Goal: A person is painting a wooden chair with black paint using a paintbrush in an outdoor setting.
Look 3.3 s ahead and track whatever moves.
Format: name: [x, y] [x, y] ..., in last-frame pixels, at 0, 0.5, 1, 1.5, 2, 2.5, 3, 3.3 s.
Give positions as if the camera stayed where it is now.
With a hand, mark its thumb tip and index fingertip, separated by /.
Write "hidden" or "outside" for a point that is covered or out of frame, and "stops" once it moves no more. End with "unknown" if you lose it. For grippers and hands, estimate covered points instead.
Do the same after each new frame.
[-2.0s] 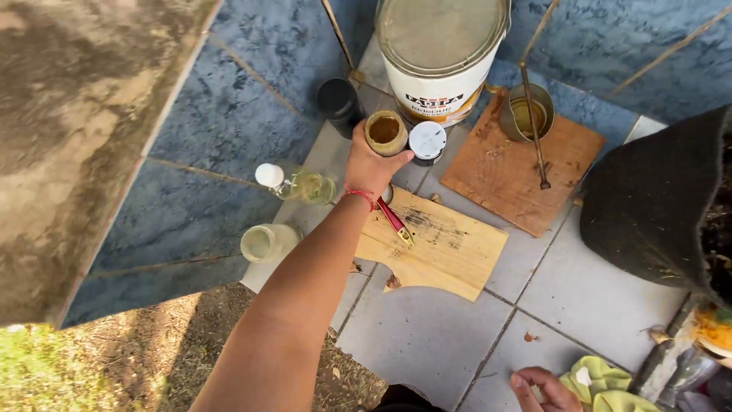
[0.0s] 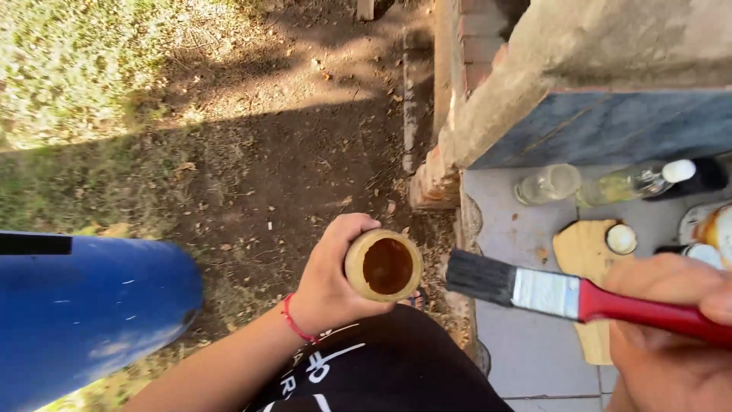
glass jar of amber varnish: [383, 265] [316, 287] [371, 301] [352, 312] outside outside outside outside
red-handled paintbrush: [606, 303] [622, 212] [580, 170] [579, 188] [381, 198] outside outside [61, 198]
left hand: [397, 296]/[378, 227] [352, 304]/[326, 234] [367, 312]/[335, 247] [355, 317]/[318, 253] [296, 345]/[263, 256] outside outside outside
right hand: [688, 301]/[675, 312] [627, 221]/[639, 225] [587, 185]/[588, 181] [585, 203]/[588, 198] [384, 211]/[387, 205] outside outside [59, 216]/[51, 208]

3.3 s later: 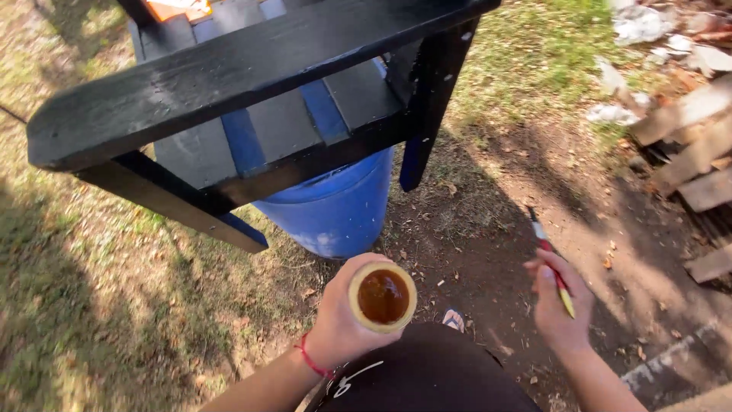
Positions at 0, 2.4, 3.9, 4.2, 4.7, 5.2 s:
glass jar of amber varnish: [382, 296] [580, 120] outside outside outside [723, 58]
red-handled paintbrush: [550, 257] hidden [549, 27] [557, 33] [571, 43] [586, 54]
left hand: [409, 326]/[389, 261] [603, 136]/[570, 102] outside outside outside [728, 45]/[700, 50]

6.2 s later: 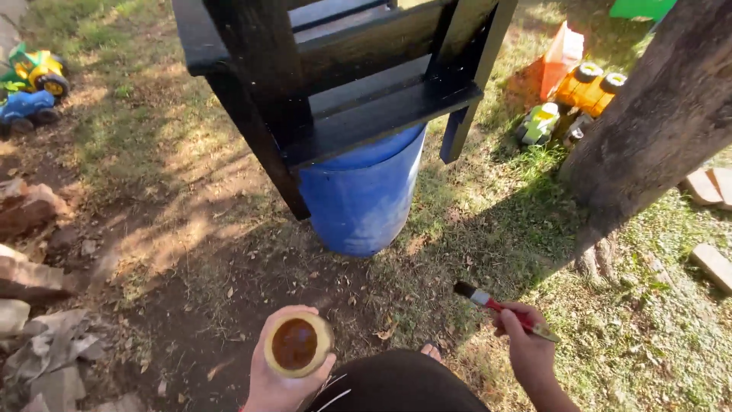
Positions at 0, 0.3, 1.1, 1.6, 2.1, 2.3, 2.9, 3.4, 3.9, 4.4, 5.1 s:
glass jar of amber varnish: [297, 343] [367, 276] [359, 197] [351, 178] [363, 162] [360, 157] stops
red-handled paintbrush: [504, 311] [547, 242] [462, 186] [392, 140] [404, 114] [416, 122] [425, 122] [415, 124] [408, 116] [416, 118] [408, 114]
left hand: [334, 359]/[307, 316] [401, 287]/[373, 249] [379, 207]/[354, 169] [369, 192]/[343, 156] [377, 172]/[353, 143] [378, 168]/[351, 138] [379, 164]/[354, 137] [381, 164]/[354, 133] [377, 164]/[352, 134] stops
right hand: [500, 318]/[496, 314] [543, 254]/[543, 241] unknown

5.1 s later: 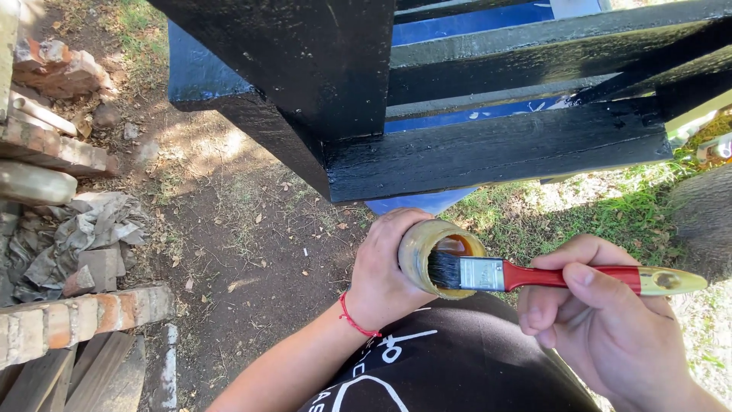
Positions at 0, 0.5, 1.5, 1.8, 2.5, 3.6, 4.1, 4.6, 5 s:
glass jar of amber varnish: [441, 259] [433, 249] [283, 263] [270, 267] [266, 263] [256, 264] [270, 262] [267, 265] [263, 260]
red-handled paintbrush: [560, 278] [562, 259] [415, 180] [428, 187] [368, 191] [350, 195] [350, 194] [361, 181] [342, 191]
left hand: [461, 280]/[431, 221] [452, 272]/[419, 215] [310, 286]/[278, 229] [297, 289]/[266, 233] [293, 287]/[263, 228] [283, 289]/[258, 226] [297, 287]/[273, 225] stops
right hand: [575, 269]/[545, 268] [585, 255]/[565, 249] [410, 175]/[418, 179] [427, 186]/[434, 191] [362, 196]/[355, 184] [341, 197]/[332, 186] [341, 195]/[331, 182] [359, 194]/[348, 175] [342, 196]/[331, 177]

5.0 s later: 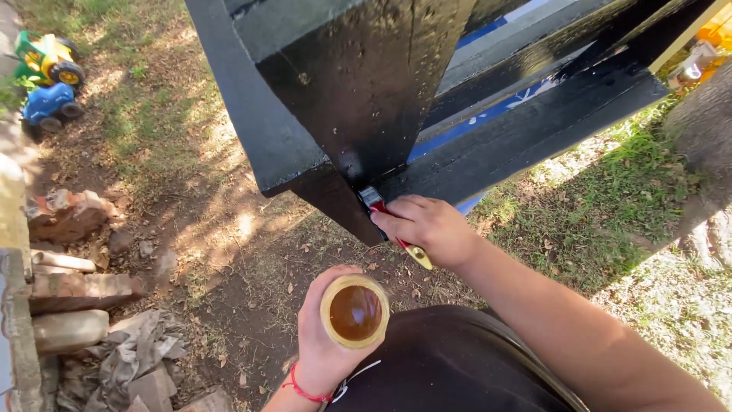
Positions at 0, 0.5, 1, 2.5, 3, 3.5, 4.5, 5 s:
glass jar of amber varnish: [353, 311] [352, 306] [408, 296] [518, 258] [509, 257] [515, 260] [500, 258] [526, 248]
red-handled paintbrush: [392, 225] [485, 241] [687, 115] [648, 91] [665, 80] outside outside outside
left hand: [388, 325]/[352, 271] [390, 316]/[356, 267] [447, 311]/[414, 257] [553, 262]/[516, 215] [549, 265]/[506, 218] [555, 267]/[516, 220] [542, 266]/[499, 218] [571, 262]/[534, 212]
right hand: [393, 230]/[379, 216] [482, 246]/[478, 236] [667, 120]/[665, 104] [644, 95]/[633, 89] [660, 80]/[654, 67] outside outside outside

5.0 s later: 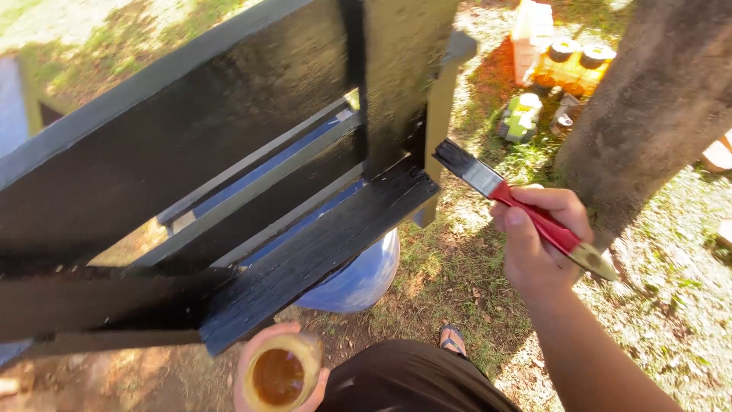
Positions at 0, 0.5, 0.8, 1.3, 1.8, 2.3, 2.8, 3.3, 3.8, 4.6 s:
glass jar of amber varnish: [281, 370] [299, 367] [286, 380] [281, 385] [282, 364] [279, 337] [268, 340] [222, 411] outside outside
red-handled paintbrush: [520, 208] [498, 329] [301, 393] [301, 383] [306, 302] [315, 265] [323, 223] [338, 213] [277, 242] [311, 224]
left hand: [331, 372]/[292, 330] [329, 382]/[288, 332] [308, 387]/[267, 344] [301, 393]/[260, 347] [308, 374]/[262, 338] [303, 355]/[260, 318] [294, 358]/[249, 322] [258, 409]/[215, 382] outside/[197, 398] outside/[183, 409]
right hand: [514, 212]/[523, 196] [499, 322]/[504, 312] [279, 411]/[267, 395] [281, 404]/[269, 379] [300, 291]/[310, 310] [317, 249]/[311, 271] [320, 218]/[318, 233] [333, 222]/[334, 223] [270, 247]/[271, 250] [302, 229]/[305, 232]

